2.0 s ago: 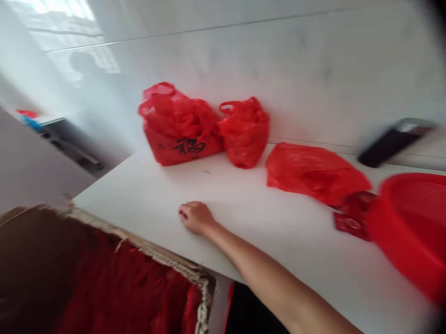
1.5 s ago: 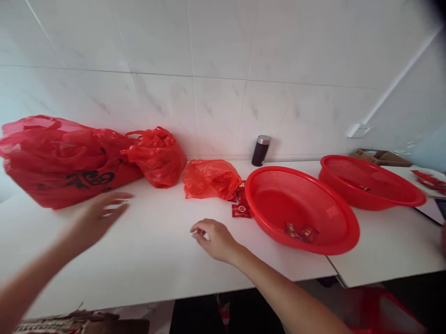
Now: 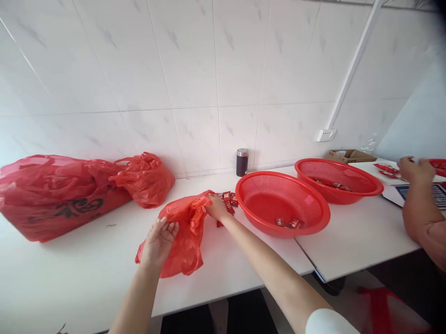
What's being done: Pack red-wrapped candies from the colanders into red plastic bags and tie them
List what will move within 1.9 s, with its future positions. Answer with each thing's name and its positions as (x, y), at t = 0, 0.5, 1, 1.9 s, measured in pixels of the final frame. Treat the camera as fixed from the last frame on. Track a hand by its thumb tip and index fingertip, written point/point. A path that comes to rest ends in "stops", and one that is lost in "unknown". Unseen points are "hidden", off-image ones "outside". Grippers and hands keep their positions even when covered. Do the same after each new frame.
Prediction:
red plastic bag of spare bags: (178, 234) (167, 231) (187, 199) (193, 189)
small red plastic bag: hidden (198, 240) (213, 182) (217, 232)
left hand: (165, 216)/(166, 225) (177, 238)/(171, 223) (189, 198)/(184, 193) (185, 238)/(182, 236)
right hand: (202, 200)/(204, 199) (203, 227)/(200, 228) (224, 171)/(224, 174) (225, 211)/(225, 208)

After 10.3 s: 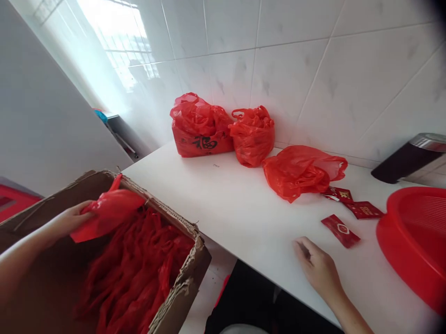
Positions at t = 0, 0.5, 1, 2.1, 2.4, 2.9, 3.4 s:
red plastic bag of spare bags: (303, 172) (303, 172) (303, 172) (303, 172) (305, 164) (332, 177) (312, 172)
right hand: (294, 245)/(298, 253) outside outside unknown

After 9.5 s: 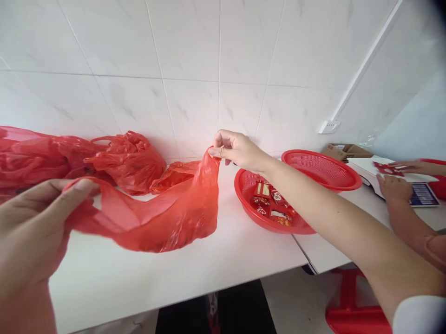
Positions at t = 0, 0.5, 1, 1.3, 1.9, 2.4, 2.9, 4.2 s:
small red plastic bag: (164, 218) (184, 222) (174, 233) (186, 233) (189, 231) (183, 233) (185, 241) (183, 244)
right hand: (209, 155)/(216, 155) (168, 158)/(173, 155) (180, 211)/(182, 206) (188, 193)/(181, 192) (196, 195)/(200, 206) (216, 201)/(219, 202) (196, 239)/(198, 232) (203, 228)/(213, 232)

